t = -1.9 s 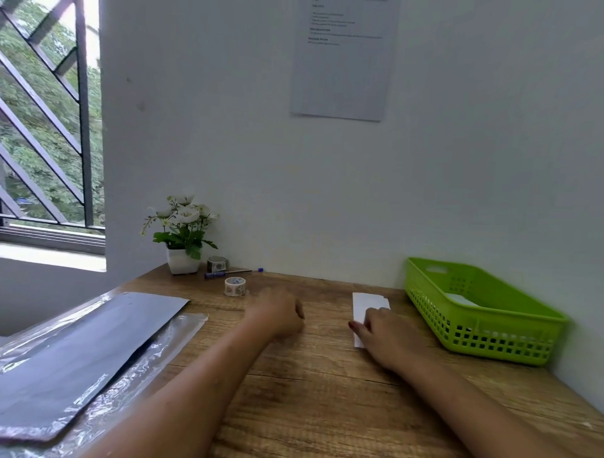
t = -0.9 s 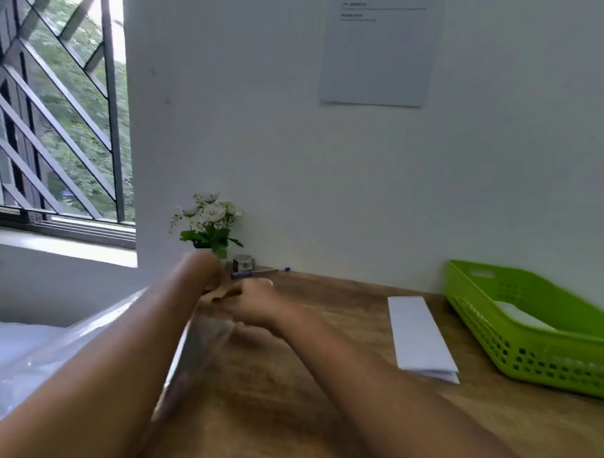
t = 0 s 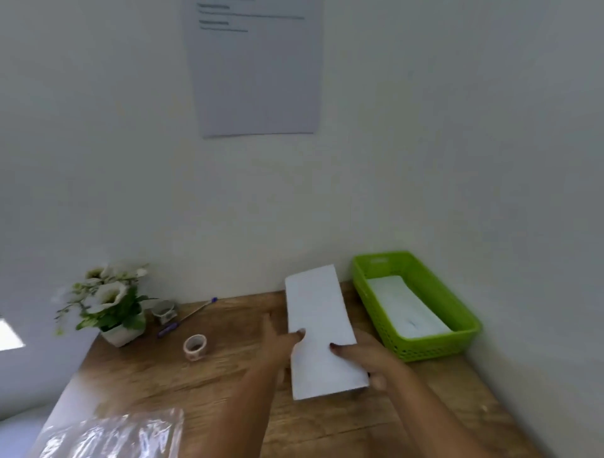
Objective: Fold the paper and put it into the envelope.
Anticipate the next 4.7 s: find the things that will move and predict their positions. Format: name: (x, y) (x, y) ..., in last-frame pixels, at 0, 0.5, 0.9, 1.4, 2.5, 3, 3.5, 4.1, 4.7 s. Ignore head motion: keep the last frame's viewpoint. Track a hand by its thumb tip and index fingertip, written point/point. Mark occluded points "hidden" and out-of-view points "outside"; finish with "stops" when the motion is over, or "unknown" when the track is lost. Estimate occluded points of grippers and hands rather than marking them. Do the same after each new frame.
long white envelope: (320, 329) (324, 323) (295, 335) (285, 332) (287, 336) (286, 328) (284, 332) (293, 327) (291, 330)
folded white paper: (336, 335) (336, 335) (336, 335) (336, 335) (346, 364) (369, 342) (379, 363) (366, 381) (354, 377)
left hand: (306, 337)/(281, 315) (302, 338)/(301, 328) (279, 339)/(281, 327) (323, 377)/(307, 342) (326, 387)/(328, 360) (326, 354)/(325, 340) (331, 351)/(333, 338) (331, 352)/(337, 332) (324, 358)/(331, 331)
right hand: (325, 348)/(327, 336) (344, 343)/(346, 329) (318, 374)/(312, 377) (318, 390)/(321, 389) (353, 377)/(352, 364) (386, 355)/(375, 316) (396, 382)/(382, 339) (379, 394)/(361, 360) (357, 402)/(362, 371)

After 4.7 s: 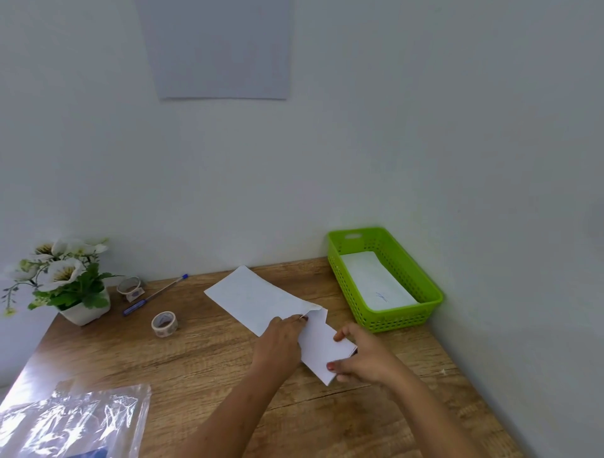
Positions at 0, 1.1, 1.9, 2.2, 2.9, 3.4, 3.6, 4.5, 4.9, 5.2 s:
long white envelope: (262, 304) (266, 310) (274, 318) (274, 316) (270, 312) (275, 312) (274, 311) (259, 276) (263, 297) (258, 311)
left hand: (295, 331)/(304, 305) (289, 338)/(312, 325) (287, 389)/(279, 359) (275, 367)/(273, 363) (268, 351)/(265, 342) (269, 352)/(266, 338) (271, 349)/(267, 336) (273, 330)/(281, 318) (237, 295)/(254, 290) (199, 310)/(212, 303)
right hand: (325, 371)/(332, 342) (315, 317)/(316, 304) (307, 377)/(303, 357) (308, 353)/(303, 354) (289, 345)/(307, 328) (316, 340)/(317, 334) (302, 348)/(313, 334) (268, 305)/(270, 278) (288, 270)/(302, 257) (306, 303)/(309, 298)

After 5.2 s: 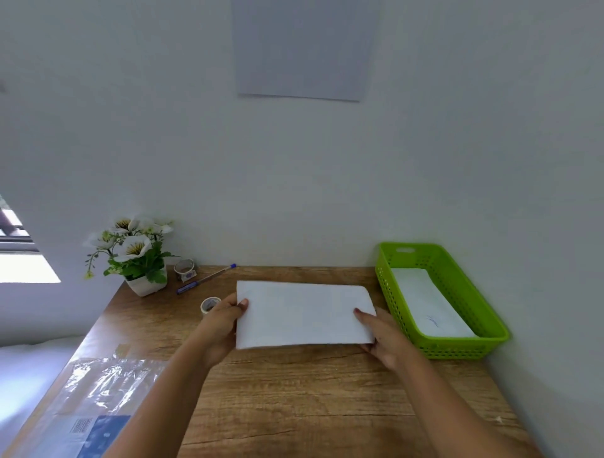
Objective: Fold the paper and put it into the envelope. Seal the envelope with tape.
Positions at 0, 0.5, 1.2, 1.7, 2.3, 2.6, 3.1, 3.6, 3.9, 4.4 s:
long white envelope: (304, 314) (300, 333) (308, 339) stops
small patterned tape roll: (210, 307) (210, 307) (212, 307) (262, 297) (314, 302) (321, 303) (328, 298) stops
left hand: (246, 302)/(259, 297) (241, 321)/(237, 306) (222, 319)/(211, 301) (260, 304)/(263, 303) (307, 311)/(314, 309) (321, 309)/(325, 312) (330, 312)/(340, 306) stops
right hand: (350, 313)/(353, 308) (348, 335)/(359, 304) (277, 349)/(280, 323) (263, 305)/(264, 285) (322, 298)/(313, 291) (329, 297)/(322, 290) (337, 299)/(332, 294) (332, 302)/(335, 293) (328, 304)/(328, 298) (329, 303)/(338, 292)

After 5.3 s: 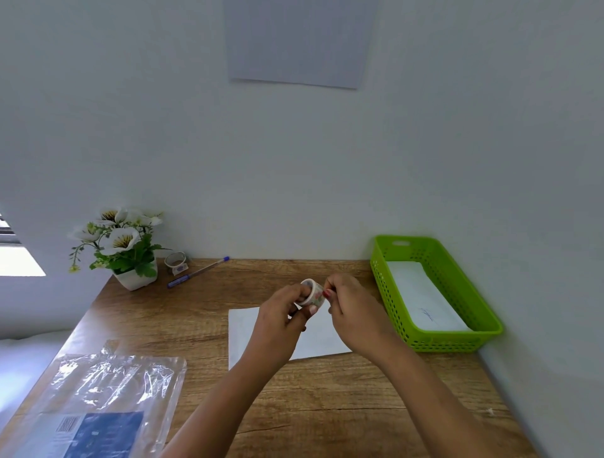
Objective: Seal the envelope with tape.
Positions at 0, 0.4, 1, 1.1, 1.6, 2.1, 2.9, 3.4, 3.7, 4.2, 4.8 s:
small patterned tape roll: (311, 294) (304, 290) (304, 287) (303, 288) (303, 290) (304, 290) (305, 307) stops
left hand: (313, 305)/(321, 296) (306, 299)/(312, 290) (308, 297)/(312, 290) (307, 296)/(311, 290) (307, 297)/(311, 291) (305, 302)/(305, 289) (303, 303)/(307, 310) (299, 306)/(307, 313) (299, 307)/(304, 315) (299, 308)/(304, 316) (304, 306)/(314, 315)
right hand: (327, 288)/(325, 297) (318, 288)/(312, 283) (318, 287)/(316, 291) (319, 289)/(316, 291) (320, 292)/(317, 295) (319, 284)/(313, 283) (325, 296)/(319, 297) stops

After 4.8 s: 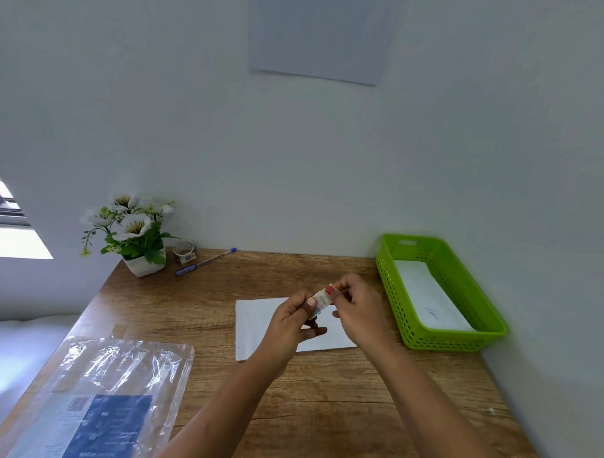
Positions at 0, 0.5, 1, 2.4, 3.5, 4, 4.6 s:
small patterned tape roll: (315, 304) (291, 296) (202, 290) (200, 286) stops
small piece of patterned tape: (327, 292) (345, 287) (350, 294) (353, 302) stops
left hand: (314, 299)/(323, 309) (291, 292)/(300, 298) (203, 301)/(201, 282) (346, 310)/(343, 293) (346, 316)/(345, 303) stops
right hand: (328, 286)/(331, 292) (346, 279)/(348, 286) (343, 304)/(348, 295) (357, 303)/(365, 287) (352, 299)/(368, 285) (353, 296)/(371, 295) (347, 298)/(374, 294)

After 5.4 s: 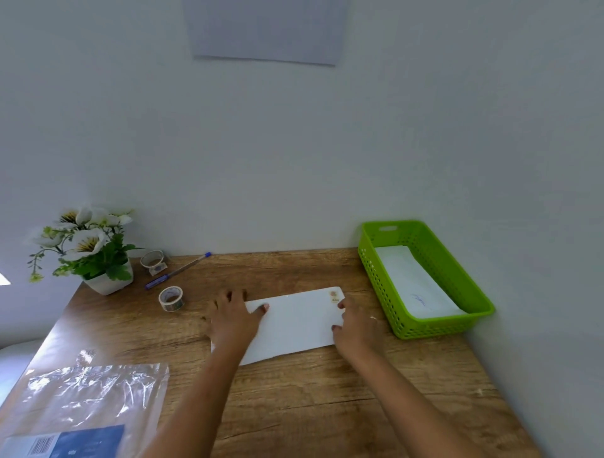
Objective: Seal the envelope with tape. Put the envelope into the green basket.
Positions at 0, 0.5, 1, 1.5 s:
long white envelope: (283, 324) (301, 293) (357, 251) (422, 280)
small piece of patterned tape: (334, 297) (313, 229) (326, 197) (384, 249)
left hand: (264, 307)/(243, 293) (270, 287)/(266, 295) (354, 265)/(339, 257) (426, 291)/(412, 287)
right hand: (335, 322)/(339, 302) (317, 309)/(349, 287) (390, 275)/(392, 263) (457, 298)/(457, 294)

